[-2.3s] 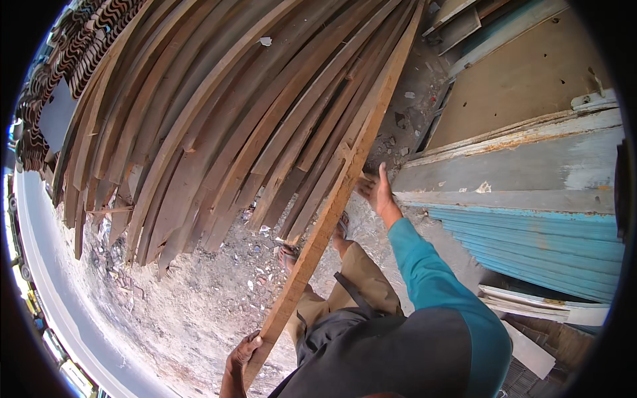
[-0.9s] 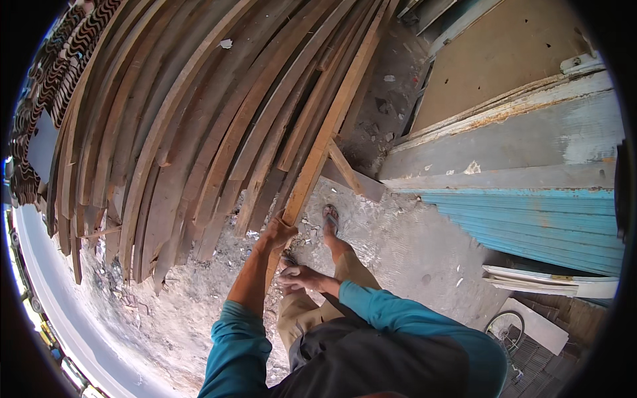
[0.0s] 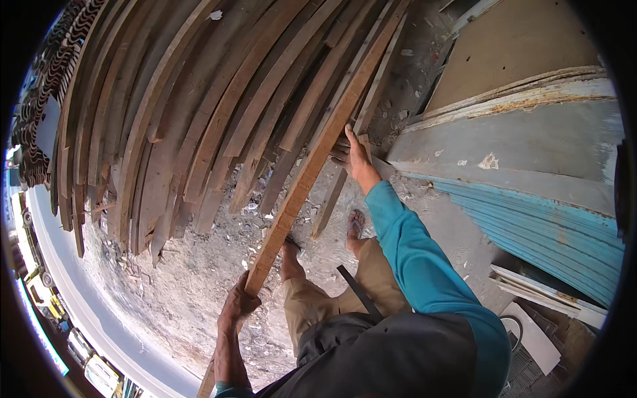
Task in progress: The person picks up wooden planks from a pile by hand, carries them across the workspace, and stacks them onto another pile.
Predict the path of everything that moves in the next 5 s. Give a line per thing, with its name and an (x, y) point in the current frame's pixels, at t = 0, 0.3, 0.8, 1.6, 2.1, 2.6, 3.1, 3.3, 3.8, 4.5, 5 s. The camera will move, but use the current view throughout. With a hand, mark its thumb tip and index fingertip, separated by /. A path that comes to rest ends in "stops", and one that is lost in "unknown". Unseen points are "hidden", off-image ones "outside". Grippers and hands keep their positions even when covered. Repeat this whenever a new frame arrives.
long orange-brown wooden plank: (302, 189) (334, 223) (281, 298) (202, 348) (141, 356) (86, 339) (65, 329) (58, 318) (35, 282) (27, 249) (23, 229)
left hand: (257, 297)/(251, 269) (301, 318)/(285, 292) (260, 349)/(249, 332) (200, 360)/(185, 357) (158, 345)/(139, 341) (115, 333)/(98, 331) (88, 325)/(76, 323) (79, 316)/(68, 313) (61, 294)/(51, 291) (49, 271)/(42, 267) (39, 252)/(34, 251)
right hand: (346, 125)/(336, 134) (355, 147)/(357, 148) (319, 201)/(317, 198) (197, 347)/(131, 258) (104, 387)/(76, 347) unknown

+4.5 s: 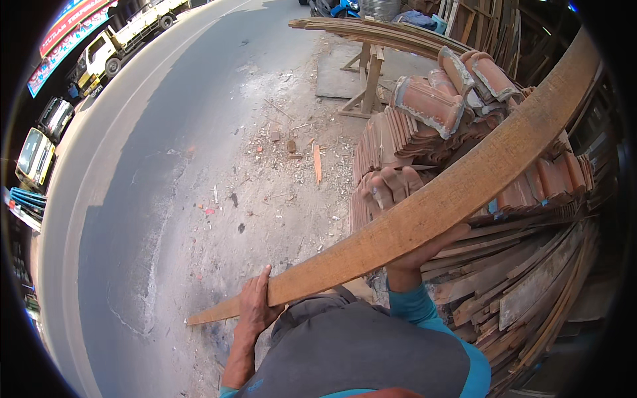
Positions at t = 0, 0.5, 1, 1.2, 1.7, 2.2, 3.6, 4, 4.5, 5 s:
long orange-brown wooden plank: (383, 242) (322, 87) (326, 51) (328, 43) (346, 36) (375, 30) (370, 14) (378, 16) (389, 7) (385, 16)
left hand: (279, 301)/(267, 266) (258, 188)/(246, 156) (208, 142)/(217, 144) (214, 121)/(222, 124) (243, 83)/(244, 91) (296, 42)/(293, 51) (233, 30)/(236, 31) (258, 24)/(255, 28) (289, 6)/(287, 10) (328, 5)/(328, 7)
right hand: (477, 217)/(422, 165) (391, 85)/(348, 64) (361, 39)/(332, 29) (361, 36)/(335, 29) (375, 40)/(357, 34) (405, 47)/(392, 39) (397, 28)/(384, 23) (406, 31)/(394, 26) (428, 33)/(417, 28) (440, 51)/(433, 54)

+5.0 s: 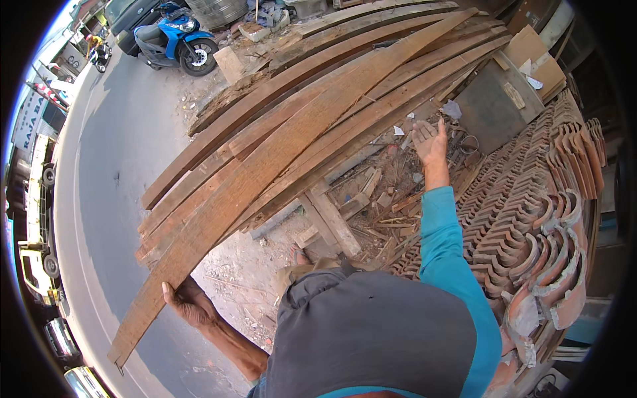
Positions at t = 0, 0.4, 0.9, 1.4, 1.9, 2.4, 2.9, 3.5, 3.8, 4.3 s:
long orange-brown wooden plank: (289, 142) (257, 86) (280, 82) (280, 82) hidden hidden hidden hidden hidden hidden
left hand: (162, 287)/(161, 270) (211, 122)/(219, 117) (294, 213)/(306, 210) (314, 301)/(322, 287) (316, 347)/(328, 333) (348, 358)/(346, 353) (389, 370)/(385, 365) outside/(466, 393) (450, 393)/(448, 389) (484, 389)/(481, 387)
right hand: (442, 119)/(420, 121) (442, 213)/(426, 214) (398, 245)/(388, 248) (338, 328)/(339, 329) (299, 374)/(297, 375) outside outside outside outside outside

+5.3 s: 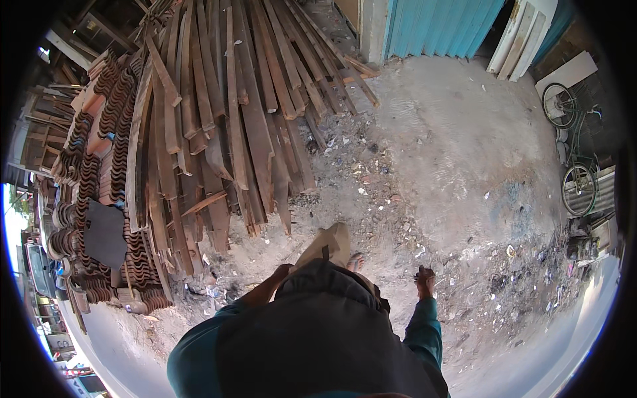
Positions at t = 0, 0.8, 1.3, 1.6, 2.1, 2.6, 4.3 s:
gray-brown plank with nail marks: (320, 62) (320, 62) (320, 62) (320, 62) (320, 62) (320, 62) (335, 46)
left hand: (298, 271)/(296, 269) (325, 136)/(323, 141) (342, 145)/(344, 151) (342, 129)/(343, 133) (337, 121)/(337, 126) (352, 132)/(352, 136) (354, 126)/(344, 126)
right hand: (419, 265)/(417, 270) (428, 174)/(428, 183) (428, 100)/(430, 106) (426, 92)/(427, 98) (395, 89)/(398, 96) (361, 105)/(368, 109) (372, 88)/(370, 92)

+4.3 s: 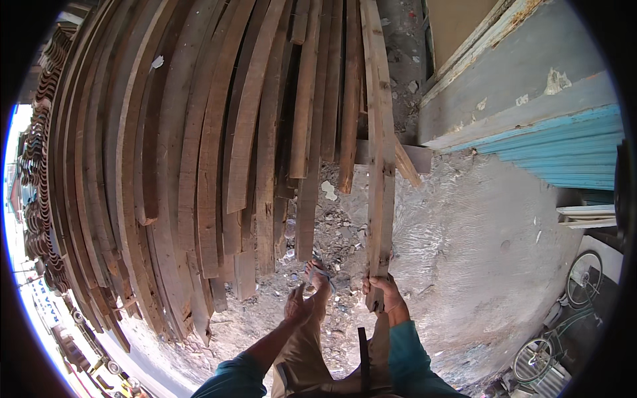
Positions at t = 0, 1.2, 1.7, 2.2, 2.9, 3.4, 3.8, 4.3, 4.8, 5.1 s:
gray-brown plank with nail marks: (380, 99) (414, 71) (395, 60) (420, 69) (382, 41) (384, 50) (398, 60) (331, 137) (337, 210) (386, 147)
smooth reddish-brown wooden plank: (309, 65) (332, 70) (330, 86) (233, 110) (252, 80) (243, 135) stops
left hand: (312, 299)/(303, 283) (324, 299)/(319, 275) (332, 325)/(325, 317) (229, 299)/(223, 279) (257, 269)/(245, 255) (327, 292)/(351, 277) (433, 328)/(425, 295) (316, 397)/(305, 373) outside outside/(342, 387)
right hand: (371, 280)/(368, 275) (411, 286)/(404, 287) (384, 306)/(377, 308) (417, 322)/(400, 323) (371, 333)/(362, 335) (366, 321)/(386, 295) (388, 336)/(403, 304) (381, 365)/(378, 364) (402, 245)/(390, 236) (387, 149)/(362, 155)

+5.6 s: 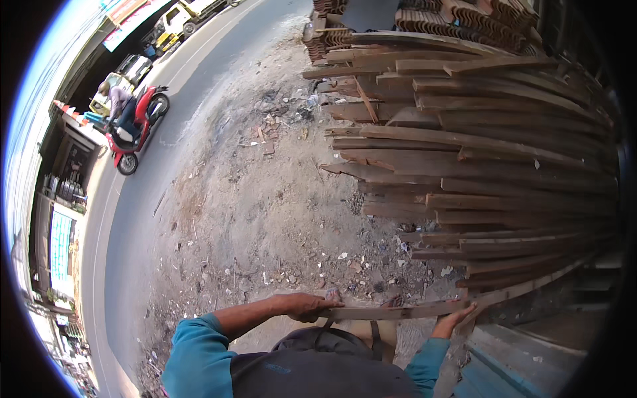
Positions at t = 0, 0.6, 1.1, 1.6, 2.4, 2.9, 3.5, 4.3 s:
gray-brown plank with nail marks: (478, 303) (471, 296) (479, 291) (410, 307) (291, 292) (266, 227) (251, 146) (239, 57)
left hand: (317, 318)/(343, 305) (428, 300)/(429, 273) (429, 306)/(419, 308) (281, 325)/(280, 311) (197, 277)/(197, 273) (194, 208)/(193, 203) (209, 141)/(208, 135) (226, 86)/(226, 74)
right hand: (476, 301)/(465, 294) (414, 304)/(408, 300) (409, 314)/(402, 314) (510, 300)/(490, 292) (435, 283)/(422, 279) (407, 231)/(395, 229) (366, 156)/(359, 163) (271, 9)/(279, 11)

